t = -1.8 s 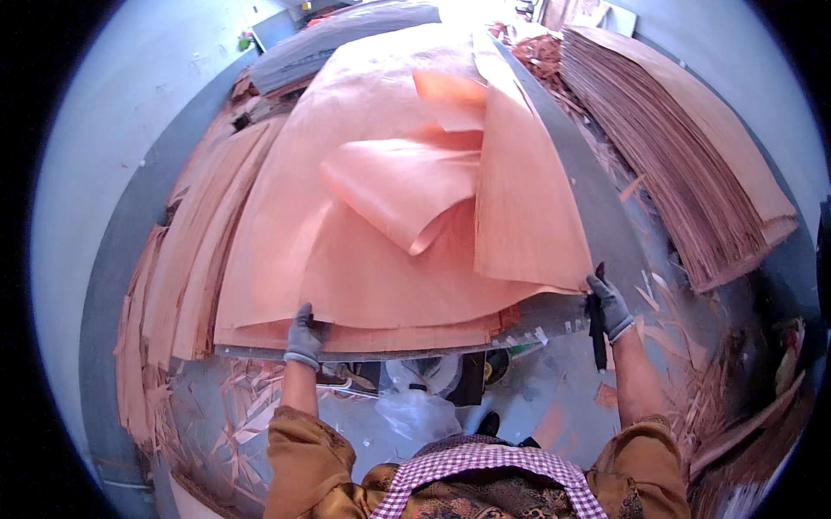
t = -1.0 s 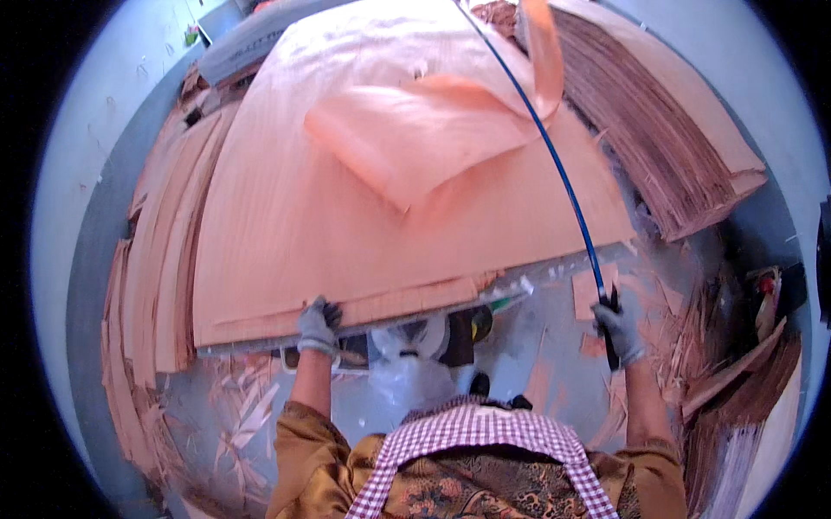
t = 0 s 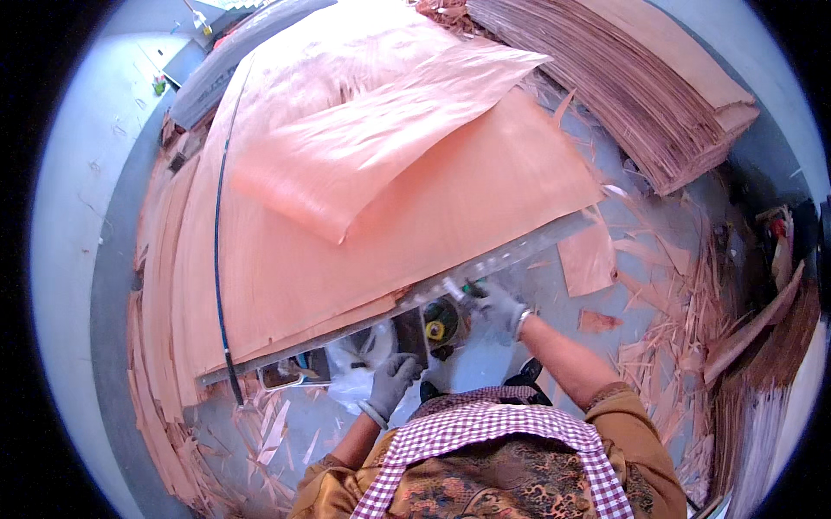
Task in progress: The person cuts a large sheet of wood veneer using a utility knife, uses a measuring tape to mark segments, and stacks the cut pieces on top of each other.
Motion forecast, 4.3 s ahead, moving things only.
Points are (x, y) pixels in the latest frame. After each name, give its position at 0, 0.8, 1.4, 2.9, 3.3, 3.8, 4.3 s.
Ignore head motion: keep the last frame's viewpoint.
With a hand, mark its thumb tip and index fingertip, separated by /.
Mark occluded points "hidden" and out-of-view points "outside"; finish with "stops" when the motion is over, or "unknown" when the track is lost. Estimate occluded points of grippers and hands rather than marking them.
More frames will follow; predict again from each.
large wide veneer sheet: (390, 208) (390, 208) (390, 208) (390, 208) (446, 149) (416, 109) (410, 125)
narrow veneer sheet: (390, 130) (390, 130) (391, 131) (428, 68) (411, 55) stops
black utility knife: hidden (750, 202) (688, 145) hidden hidden (446, 23) (435, 17)
white tape strip: (454, 288) (716, 200) hidden hidden hidden (453, 29) (443, 21)
left hand: (409, 364)/(414, 363) (526, 175)/(526, 162) (440, 125)/(438, 125) (516, 114)/(518, 114) (526, 109)/(521, 114) (500, 79)/(499, 80) (490, 113)/(491, 119)
right hand: (465, 309)/(457, 298) (753, 192)/(748, 184) (690, 154)/(686, 156) (486, 24)/(485, 29) (477, 26)/(477, 30) (455, 24)/(454, 26) (444, 17)/(441, 21)

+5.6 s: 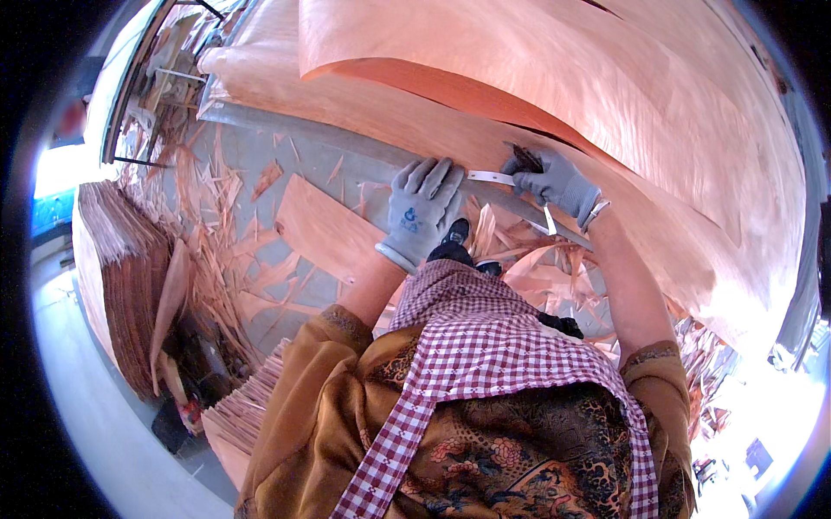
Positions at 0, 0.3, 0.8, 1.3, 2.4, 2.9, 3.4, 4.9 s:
large wide veneer sheet: (558, 136) (551, 143) (551, 143) (551, 143) (615, 201) (605, 187) (605, 187) (769, 172)
black utility knife: (526, 158) (525, 156) (522, 179) (622, 240) (552, 154) (551, 154) (521, 191) (596, 390)
white tape strip: (500, 179) (507, 182) (503, 189) (589, 243) (545, 221) (546, 223) (519, 244) (645, 401)
left hand: (459, 197)/(463, 170) (477, 209)/(479, 173) (491, 216)/(493, 176) (479, 203)/(470, 155) (484, 165)/(492, 142) (503, 170)/(514, 149) (502, 183)/(520, 164) (475, 239)/(500, 205)
right hand: (516, 183)/(511, 176) (517, 181)/(511, 173) (510, 195)/(521, 199) (605, 255)/(598, 249) (537, 168)/(533, 164) (537, 170)/(536, 165) (504, 197)/(502, 197) (580, 409)/(577, 393)

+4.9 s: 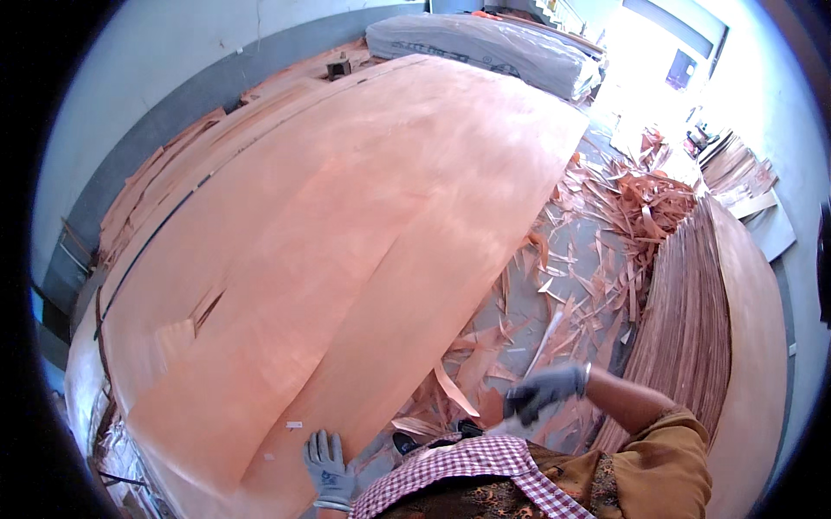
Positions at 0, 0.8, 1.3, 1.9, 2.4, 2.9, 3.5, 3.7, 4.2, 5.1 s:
large wide veneer sheet: (325, 195) (352, 176) (273, 270) (254, 298) stops
narrow veneer sheet: (286, 305) (286, 305) (286, 305) (343, 361) (146, 302) (236, 362) (223, 376) stops
black utility knife: (512, 402) (509, 260) (558, 321) (471, 340) (327, 286) (306, 382) (298, 363) (313, 376) (262, 373) (278, 404)
left hand: (356, 463)/(334, 439) (311, 452)/(306, 437) (395, 494)/(378, 480) outside/(260, 513) unknown
right hand: (523, 422)/(510, 421) (490, 250)/(485, 250) (543, 313)/(537, 307) (458, 335)/(442, 331) (301, 264)/(299, 248) (286, 379)/(288, 373) (281, 363)/(281, 361) (296, 374)/(297, 373) (253, 376)/(260, 376) (287, 407)/(292, 398)

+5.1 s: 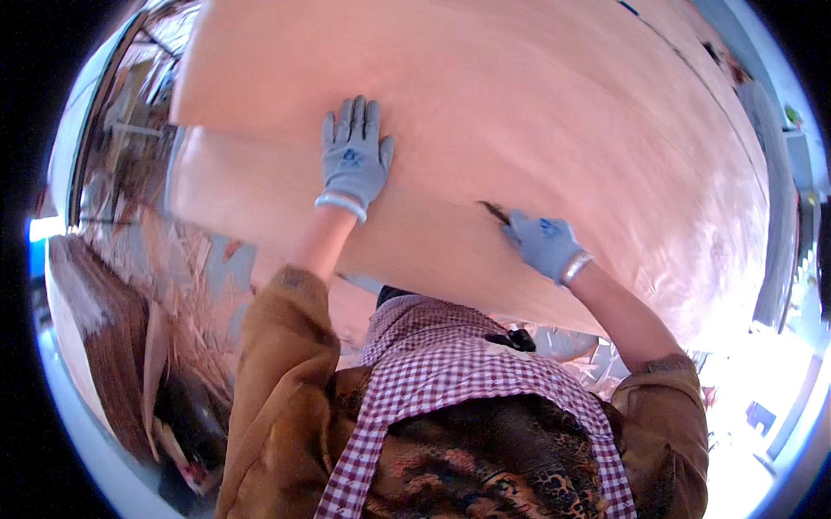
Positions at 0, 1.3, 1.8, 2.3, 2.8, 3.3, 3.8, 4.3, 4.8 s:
narrow veneer sheet: (396, 84) (396, 84) (396, 84) (396, 84) (396, 84) (396, 84) (406, 59) outside outside
black utility knife: (500, 215) (401, 107) (596, 166) (650, 285) (560, 255) (564, 261) (542, 193) (534, 190) (492, 337)
left hand: (395, 140)/(387, 106) (511, 186)/(513, 156) (506, 184)/(515, 152) (500, 184)/(509, 153) (506, 186)/(520, 158) (505, 188)/(518, 159) (259, 113)/(259, 133) unknown
right hand: (511, 235)/(520, 232) (423, 106)/(430, 105) (606, 182)/(610, 181) (641, 297)/(640, 291) (566, 261)/(565, 247) (554, 267)/(556, 259) (530, 200)/(541, 200) (525, 199)/(532, 201) (484, 353)/(478, 331)

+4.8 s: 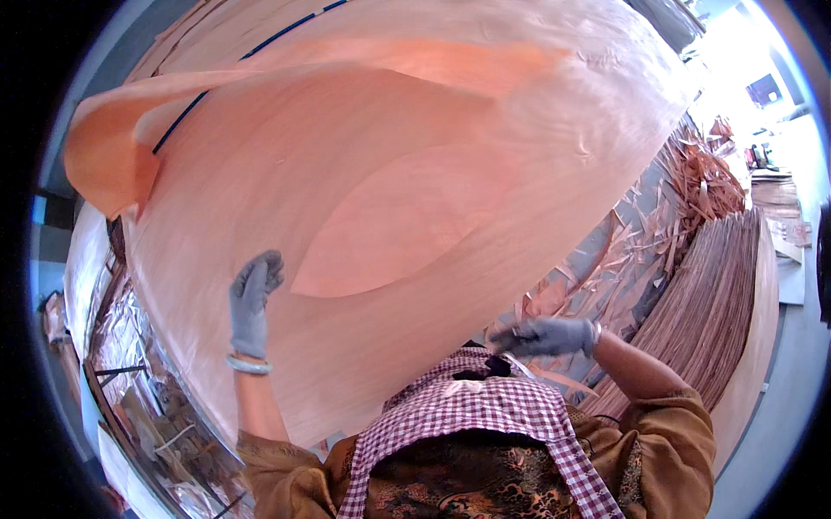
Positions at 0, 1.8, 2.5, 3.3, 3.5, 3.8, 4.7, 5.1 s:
narrow veneer sheet: (286, 58) (388, 70) stops
black utility knife: (509, 337) (588, 318) (561, 212) (554, 177) (542, 181) (539, 164) (422, 161) (420, 171)
white tape strip: (517, 363) (556, 303) (533, 252) (527, 221) (527, 226) (526, 230) (437, 215) (443, 235)
left hand: (261, 269)/(274, 258) (543, 291)/(546, 298) (525, 197)/(524, 208) (500, 185)/(508, 172) (497, 186)/(508, 172) (498, 184)/(513, 165) (367, 202)/(362, 180) (386, 199)/(384, 175)
right hand: (515, 353)/(497, 343) (575, 333)/(562, 310) (548, 227)/(553, 203) (541, 162)/(534, 163) (525, 167)/(522, 168) (527, 177)/(525, 179) (405, 167)/(404, 169) (413, 191)/(419, 197)

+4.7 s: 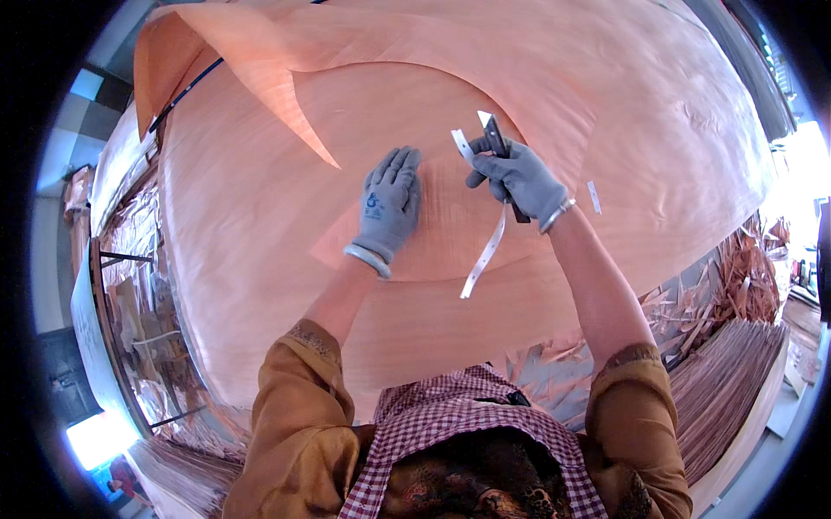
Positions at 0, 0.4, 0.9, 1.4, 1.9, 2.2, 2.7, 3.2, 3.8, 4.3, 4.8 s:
black utility knife: (501, 162) (495, 171) (479, 313) (526, 291) (522, 275) (468, 315) (342, 235) (363, 309) (345, 264) (400, 266) (404, 318)
white tape strip: (497, 227) (495, 248) (452, 306) (489, 290) (501, 291) (471, 374) (364, 285) (334, 297) (343, 298) (390, 285) hidden
left hand: (426, 184)/(428, 159) (447, 187)/(454, 160) (442, 190)/(449, 158) (461, 291)/(464, 254) (475, 296)/(487, 268) (476, 303)/(488, 273) (317, 276)/(311, 247) (334, 283)/(333, 251) (330, 283)/(329, 258) (335, 290)/(338, 262) (384, 310)/(391, 282)
right hand: (481, 163)/(479, 163) (480, 191)/(484, 199) (469, 328)/(461, 312) (503, 296)/(492, 280) (509, 292)/(511, 285) (457, 329)/(459, 326) (336, 256)/(344, 252) (360, 327)/(363, 325) (342, 278)/(361, 275) (390, 286)/(396, 288) (393, 323)/(409, 327)

